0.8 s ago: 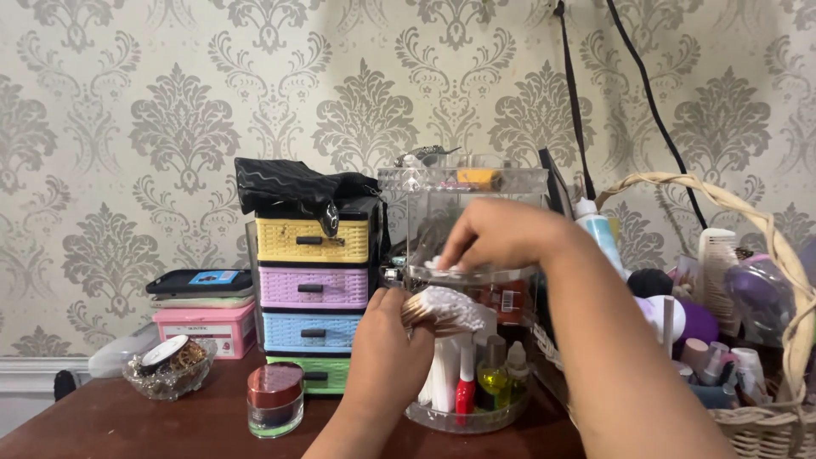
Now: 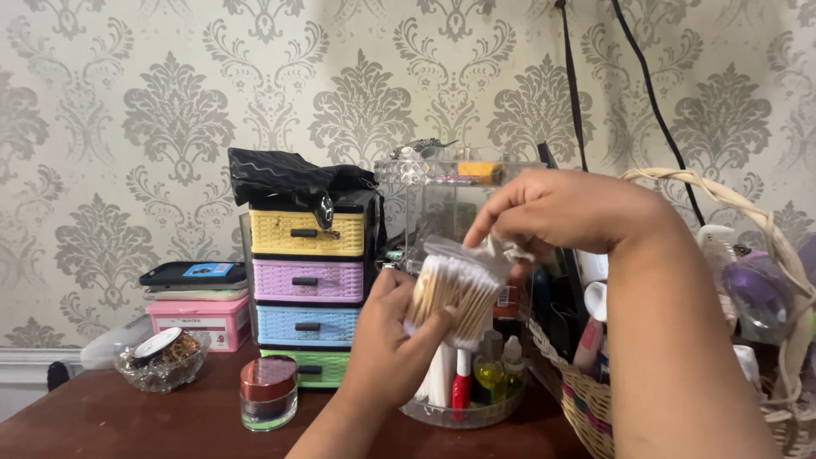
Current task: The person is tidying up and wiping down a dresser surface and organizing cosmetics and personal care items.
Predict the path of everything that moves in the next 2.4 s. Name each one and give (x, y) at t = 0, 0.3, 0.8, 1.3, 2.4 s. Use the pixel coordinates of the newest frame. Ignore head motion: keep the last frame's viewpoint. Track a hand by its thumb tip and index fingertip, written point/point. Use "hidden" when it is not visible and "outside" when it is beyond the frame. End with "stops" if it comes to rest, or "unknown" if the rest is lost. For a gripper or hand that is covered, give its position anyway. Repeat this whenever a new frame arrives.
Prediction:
clear plastic pack of wooden cotton swabs: (455, 293) (452, 287) (496, 220) (479, 222) (469, 247)
small crumpled white wipe: (509, 251) (522, 222) (546, 172) (514, 194) (501, 225)
left hand: (446, 313)/(440, 304) (454, 300)/(439, 284) (428, 304)/(407, 274) (403, 315)/(402, 291) (407, 317)/(400, 295)
right hand: (487, 236)/(471, 250) (471, 279)/(462, 264) (508, 204)/(520, 176) (497, 233)/(502, 205) (505, 256)/(502, 235)

